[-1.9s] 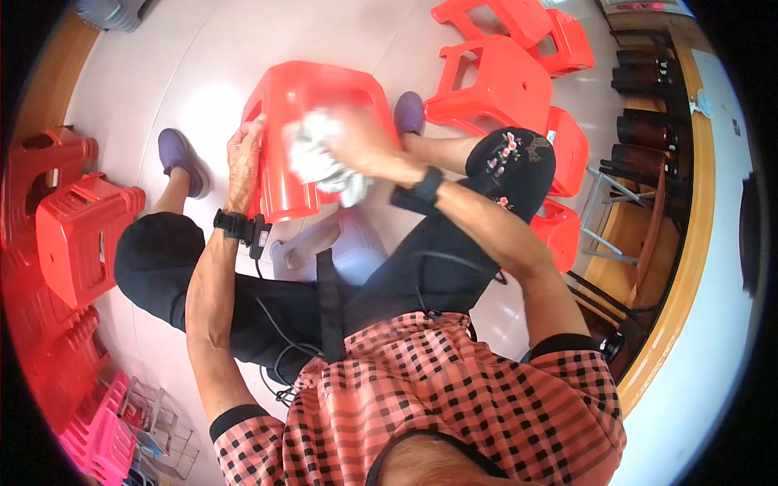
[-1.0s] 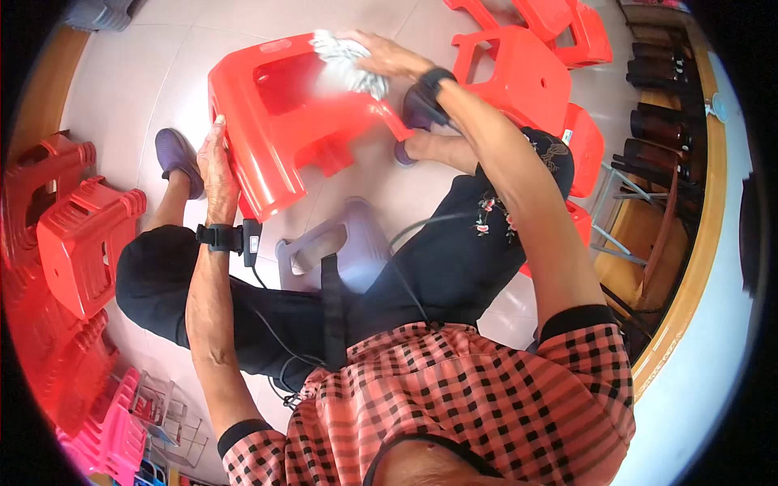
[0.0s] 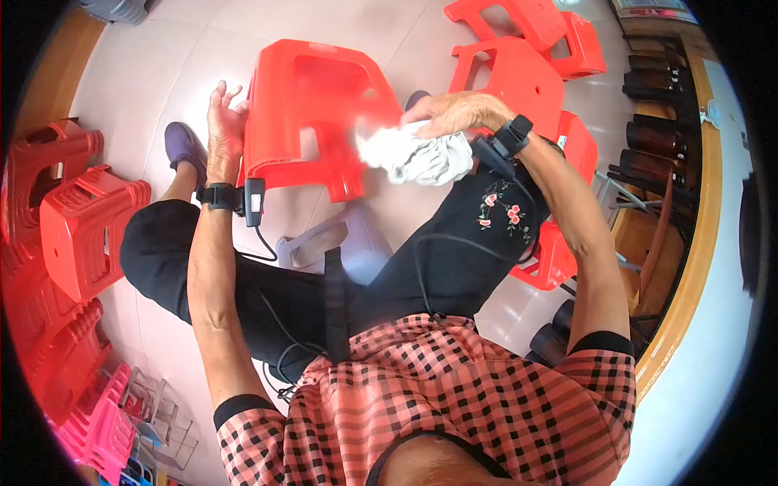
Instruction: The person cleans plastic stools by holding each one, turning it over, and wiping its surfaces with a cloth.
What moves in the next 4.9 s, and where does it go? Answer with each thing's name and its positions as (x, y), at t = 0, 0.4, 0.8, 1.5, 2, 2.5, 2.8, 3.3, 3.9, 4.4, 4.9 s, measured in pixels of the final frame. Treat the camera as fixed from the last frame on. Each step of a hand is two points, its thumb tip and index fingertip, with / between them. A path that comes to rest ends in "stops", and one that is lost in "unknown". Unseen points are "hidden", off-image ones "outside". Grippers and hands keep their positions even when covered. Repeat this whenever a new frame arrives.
red plastic stool: (319, 115) (298, 86) (298, 94) (312, 99) (333, 145) (324, 152) (328, 151) (336, 158) (331, 152) (342, 159) (334, 146)
white striped cloth: (416, 154) (347, 140) (331, 160) (327, 172) (337, 116) (333, 127) (293, 131) (275, 118) (316, 205) (313, 163) (343, 106)
left hand: (223, 86)/(242, 89) (205, 77)/(222, 78) (215, 88)/(222, 94) (254, 111)/(235, 104) (266, 124)/(270, 121) (263, 139)/(271, 148) (269, 144)/(270, 148) (275, 147)/(274, 145) (270, 145)/(275, 148) (266, 145)/(276, 153) (269, 148)/(277, 155)
right hand: (420, 140)/(406, 137) (359, 117)/(354, 105) (332, 155)/(329, 137) (326, 164)/(327, 148) (336, 104)/(340, 105) (329, 127)/(344, 113) (287, 125)/(286, 124) (288, 95)/(274, 92) (305, 206)/(304, 200) (325, 142)/(320, 138) (364, 99)/(367, 93)

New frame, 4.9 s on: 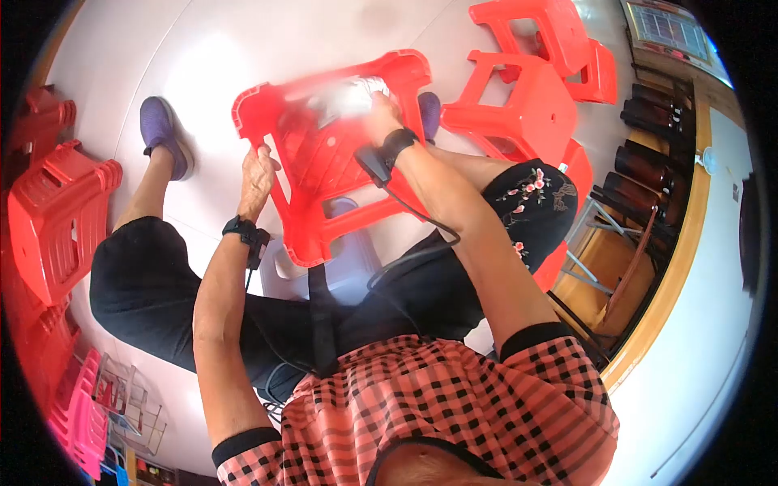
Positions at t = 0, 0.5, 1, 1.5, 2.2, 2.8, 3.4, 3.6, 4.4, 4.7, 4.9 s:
red plastic stool: (334, 148) (337, 156) (334, 152) (336, 157) (348, 156) (339, 153) (337, 138) (302, 109) (213, 89) (241, 115) (249, 114)
white striped cloth: (348, 100) (389, 67) (353, 104) (364, 141) (401, 145) (378, 169) (405, 189) (396, 164) (347, 109) stops
left hand: (260, 144)/(268, 150) (262, 141)/(270, 150) (261, 142)/(272, 150) (265, 141)/(270, 143) (268, 139)/(273, 147) (270, 137)/(274, 147) (256, 120)/(264, 126) (234, 100)/(230, 92) (161, 30)/(170, 50) (158, 48)/(185, 36) (154, 49)/(181, 40)
right hand: (373, 96)/(377, 89) (414, 75)/(424, 52) (356, 104)/(353, 93) (378, 149)/(379, 148) (413, 154)/(414, 150) (382, 167)/(385, 165) (436, 198)/(426, 195) (426, 186)/(413, 182) (289, 202)/(282, 135) (273, 227)/(268, 186) (272, 213)/(275, 199)

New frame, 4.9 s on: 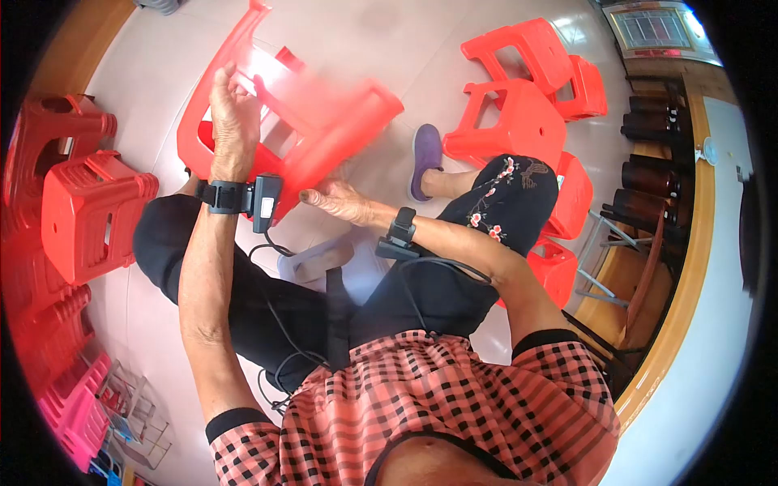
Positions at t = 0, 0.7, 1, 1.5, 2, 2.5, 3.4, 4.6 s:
red plastic stool: (286, 122) (296, 143) (277, 120) (300, 115) (352, 40) (410, 34) (415, 37) (429, 20)
white striped cloth: (360, 137) (360, 137) (360, 137) (360, 137) (360, 137) (360, 137) (360, 137) (279, 191)
left hand: (222, 66)/(237, 65) (253, 82)/(265, 77) (250, 86)/(253, 75) (318, 134)/(298, 102) (263, 102)/(259, 95) (294, 109)/(288, 108) (319, 115)/(312, 111) (273, 121)/(267, 112)
right hand: (298, 194)/(300, 195) (367, 110)/(334, 125) (350, 109)/(345, 141) (351, 100)/(337, 123) (436, 35)/(399, 37) (487, 45)/(459, 43) (489, 52)/(461, 40) (283, 146)/(282, 150)

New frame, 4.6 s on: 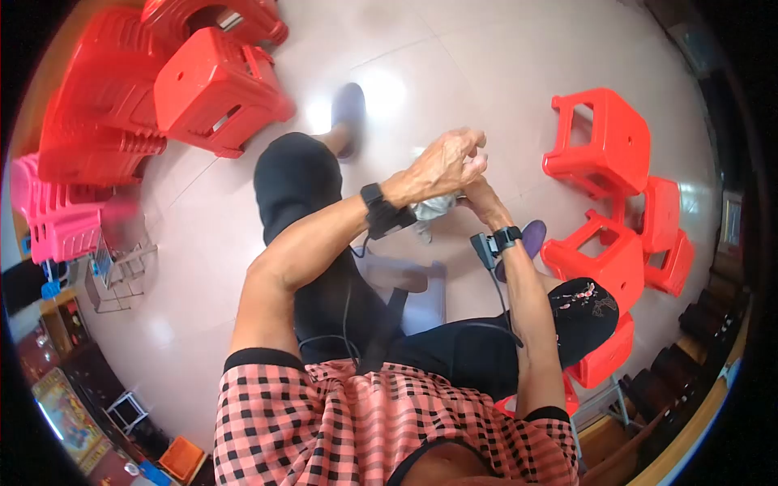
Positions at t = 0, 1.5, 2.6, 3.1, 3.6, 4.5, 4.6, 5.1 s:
white striped cloth: (433, 207) (454, 188) (456, 179) (452, 177) (456, 184) (532, 105) (529, 107) (508, 86)
stack of red plastic stools: (221, 92) (224, 91) (267, 83) (266, 87) (299, 83) (469, 124) (471, 128) (464, 123)
left hand: (482, 159)/(477, 146) (259, 109)/(245, 113) (281, 93)/(292, 92) (278, 35)/(257, 29) (234, 71)/(222, 78) (414, 127)/(398, 120) (410, 93)/(390, 77) (393, 88)/(398, 81)
right hand: (453, 173)/(445, 174) (476, 154)/(471, 149) (474, 151)/(471, 143) (477, 147)/(474, 138) (472, 153)/(469, 146) (524, 121)/(550, 96) (508, 139)/(534, 109) (499, 94)/(536, 74)

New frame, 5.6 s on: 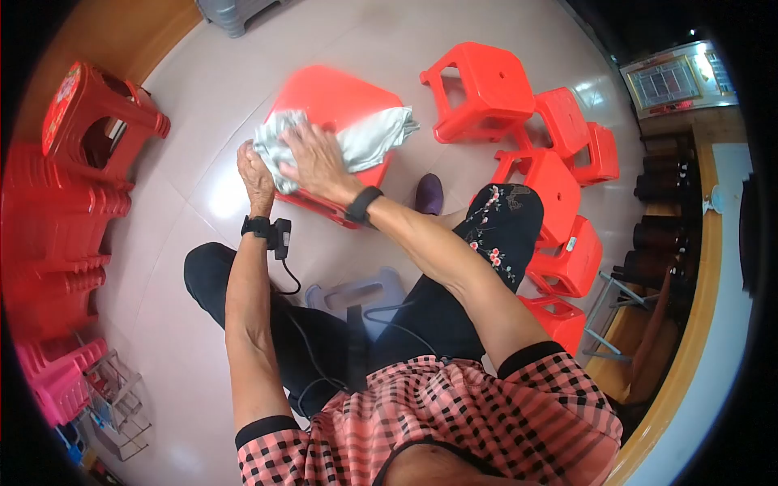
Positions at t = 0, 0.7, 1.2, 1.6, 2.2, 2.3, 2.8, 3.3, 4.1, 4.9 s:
white striped cloth: (326, 141) (347, 81) (292, 141) (339, 171) (333, 76) (316, 76) (323, 167) (355, 128) (365, 196) (319, 173)
stack of red plastic stools: (333, 143) (320, 143) (330, 142) (334, 143) (317, 143) (317, 143) (331, 138) (330, 143) stops
left hand: (250, 149)/(254, 141) (248, 146)/(256, 145) (229, 151)/(251, 144) (287, 157)/(271, 133) (260, 120)/(254, 121) (247, 116)/(245, 123) (275, 140)/(264, 130) (284, 152)/(271, 129) stops
right hand: (283, 166)/(285, 139) (346, 84)/(361, 65) (265, 167)/(260, 140) (349, 194)/(340, 171) (333, 77)/(334, 56) (307, 83)/(304, 62) (320, 212)/(303, 195) (370, 140)/(377, 103) (377, 204)/(388, 176) (336, 206)/(335, 161)

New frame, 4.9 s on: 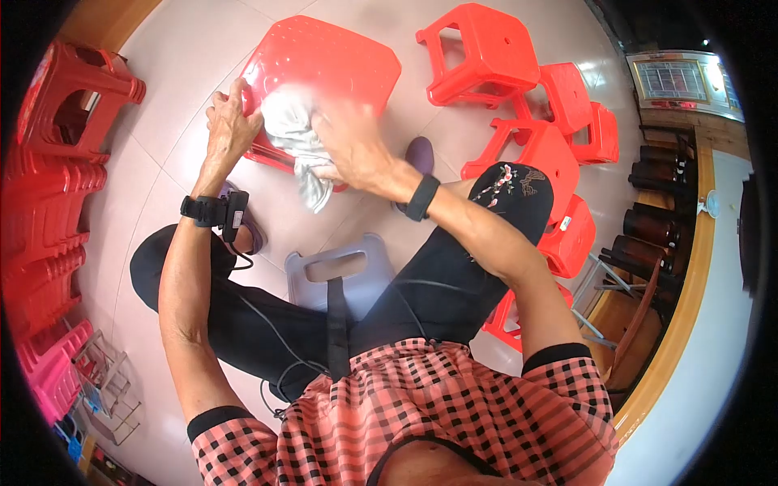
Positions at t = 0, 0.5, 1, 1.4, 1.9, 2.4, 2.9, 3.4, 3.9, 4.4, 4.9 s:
white striped cloth: (298, 134) (330, 33) (249, 114) (283, 110) (271, 109) (270, 105) (270, 104) (340, 89) (340, 87) (347, 70) (345, 64)
stack of red plastic stools: (319, 100) (313, 103) (313, 103) (313, 103) (312, 105) (309, 103) (305, 112) (304, 115) (302, 111) (303, 95) (291, 90)
left hand: (259, 110)/(245, 83) (242, 83)/(224, 80) (216, 74)/(199, 72) (227, 119)/(216, 121) (236, 128)/(255, 133) (239, 124)/(255, 127) (225, 101)/(237, 116) (234, 115)/(244, 129) (237, 114)/(243, 131) (220, 94)/(230, 98) (188, 78)/(203, 74)
right hand: (317, 172)/(317, 120) (346, 35)/(360, 16) (265, 142)/(245, 118) (313, 117)/(304, 87) (284, 114)/(292, 78) (277, 105)/(290, 68) (268, 104)/(291, 71) (363, 54)/(378, 48) (361, 63)/(378, 78) (372, 45)/(373, 57) (390, 16)/(370, 36)

